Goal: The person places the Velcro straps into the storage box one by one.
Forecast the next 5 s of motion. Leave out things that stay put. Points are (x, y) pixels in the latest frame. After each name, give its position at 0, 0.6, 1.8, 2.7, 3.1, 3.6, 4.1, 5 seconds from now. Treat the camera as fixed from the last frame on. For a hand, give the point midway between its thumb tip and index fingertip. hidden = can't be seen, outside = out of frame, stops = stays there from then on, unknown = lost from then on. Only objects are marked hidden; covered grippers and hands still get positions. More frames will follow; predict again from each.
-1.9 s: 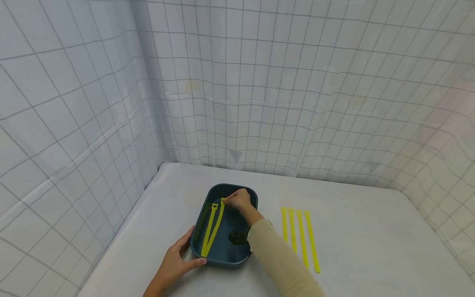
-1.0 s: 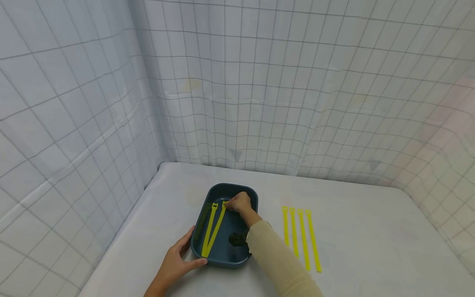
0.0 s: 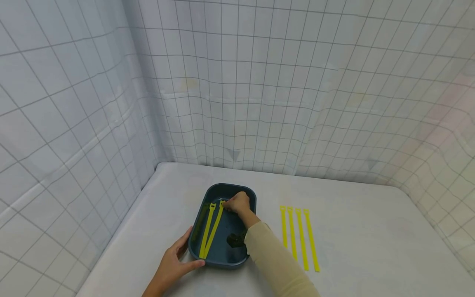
right hand: (217, 206) (215, 200) (252, 187) (273, 205) (281, 210) (277, 206) stops

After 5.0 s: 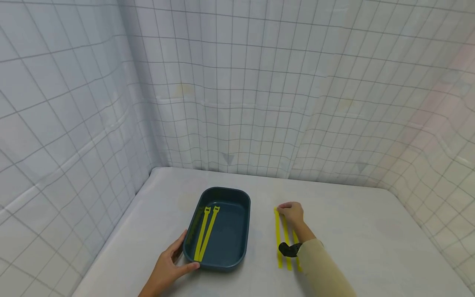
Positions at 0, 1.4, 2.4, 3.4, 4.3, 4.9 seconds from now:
yellow Velcro strap: (278, 236) (279, 236) (281, 234) (284, 235) (285, 230) (278, 217)
right hand: (271, 209) (273, 205) (281, 203) (282, 202) (284, 200) (280, 188)

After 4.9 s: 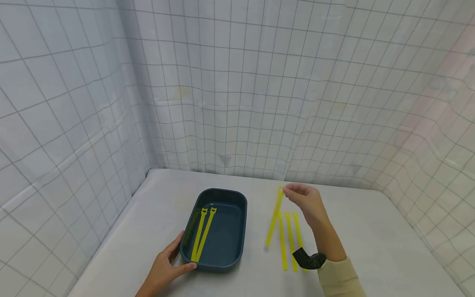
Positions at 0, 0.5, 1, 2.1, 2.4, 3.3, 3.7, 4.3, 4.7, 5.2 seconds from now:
yellow Velcro strap: (275, 217) (270, 208) (259, 202) (242, 210) (236, 214) (215, 226) (210, 228) (211, 231) stops
right hand: (277, 189) (274, 181) (264, 177) (246, 182) (240, 186) (218, 195) (213, 199) stops

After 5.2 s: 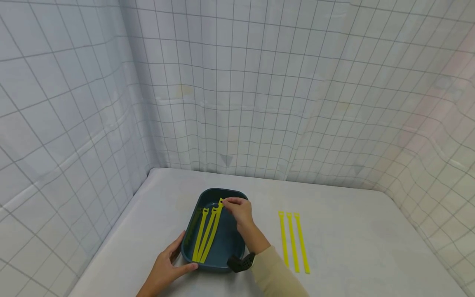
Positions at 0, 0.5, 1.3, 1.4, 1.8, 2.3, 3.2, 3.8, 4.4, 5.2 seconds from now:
right hand: (216, 200) (216, 201) (214, 202) (213, 203) (212, 204) (215, 207) (219, 210) (219, 210) (219, 210) (214, 204)

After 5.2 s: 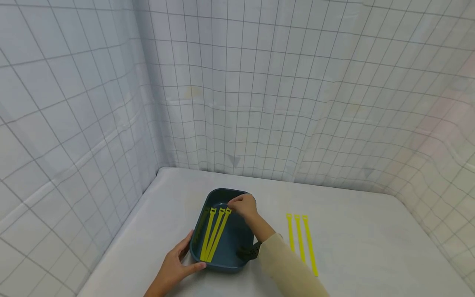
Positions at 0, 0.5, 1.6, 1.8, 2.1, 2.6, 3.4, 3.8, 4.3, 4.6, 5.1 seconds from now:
right hand: (222, 204) (237, 193) (264, 200) (268, 203) (274, 205) (282, 209) (285, 212) stops

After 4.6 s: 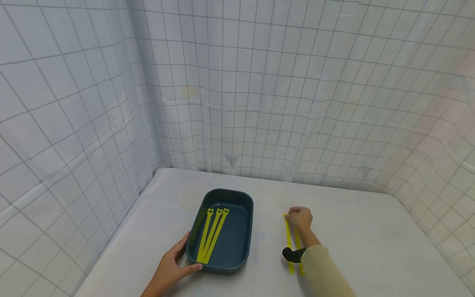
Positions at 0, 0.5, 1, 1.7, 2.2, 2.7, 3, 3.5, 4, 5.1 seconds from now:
yellow Velcro strap: (289, 242) (289, 242) (289, 241) (290, 241) (290, 242) (290, 241) (290, 240) (290, 240) (291, 239) (299, 230)
right hand: (280, 213) (280, 215) (280, 216) (282, 214) (283, 214) (285, 212) (286, 212) (288, 211) (289, 209) (300, 205)

